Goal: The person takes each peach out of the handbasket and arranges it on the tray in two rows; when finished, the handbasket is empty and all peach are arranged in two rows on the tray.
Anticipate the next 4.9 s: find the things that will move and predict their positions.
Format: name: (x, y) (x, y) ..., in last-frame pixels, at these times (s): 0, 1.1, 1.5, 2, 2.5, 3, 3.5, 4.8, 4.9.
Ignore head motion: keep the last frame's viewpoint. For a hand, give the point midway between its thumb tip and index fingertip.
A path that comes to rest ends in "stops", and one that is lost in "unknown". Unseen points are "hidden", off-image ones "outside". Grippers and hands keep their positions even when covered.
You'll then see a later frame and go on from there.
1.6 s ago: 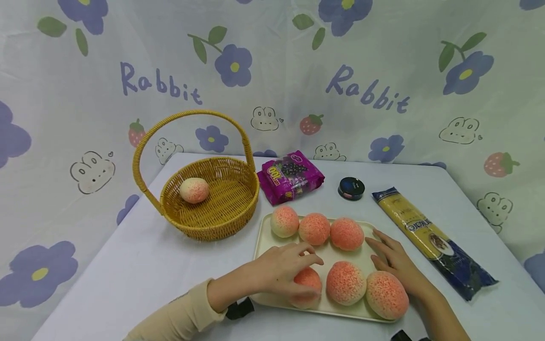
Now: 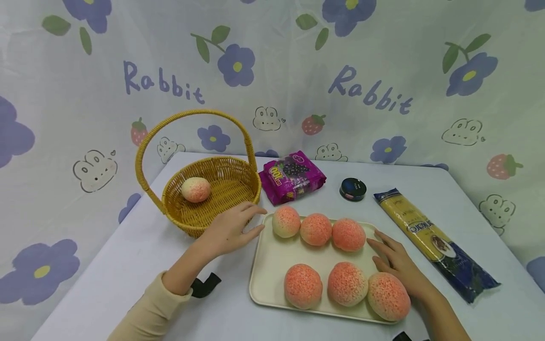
pink and cream peach: (197, 189) (197, 189) (198, 189) (199, 191) (198, 191) (197, 191) (199, 190) (211, 180) (214, 181)
left hand: (259, 222) (217, 197) (205, 190) (202, 189) (195, 196) (191, 193) (196, 191) (212, 182) (215, 183)

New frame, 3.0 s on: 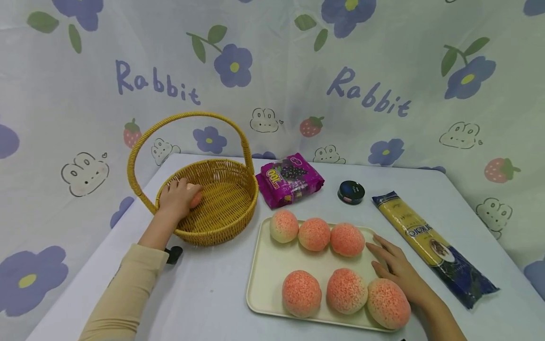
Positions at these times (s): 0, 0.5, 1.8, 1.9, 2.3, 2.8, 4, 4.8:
pink and cream peach: (192, 195) (195, 193) (207, 184) (211, 185) (224, 195) (235, 207) (264, 256) hidden
left hand: (186, 196) (191, 195) (208, 185) (211, 186) (226, 197) (237, 209) (268, 259) unknown

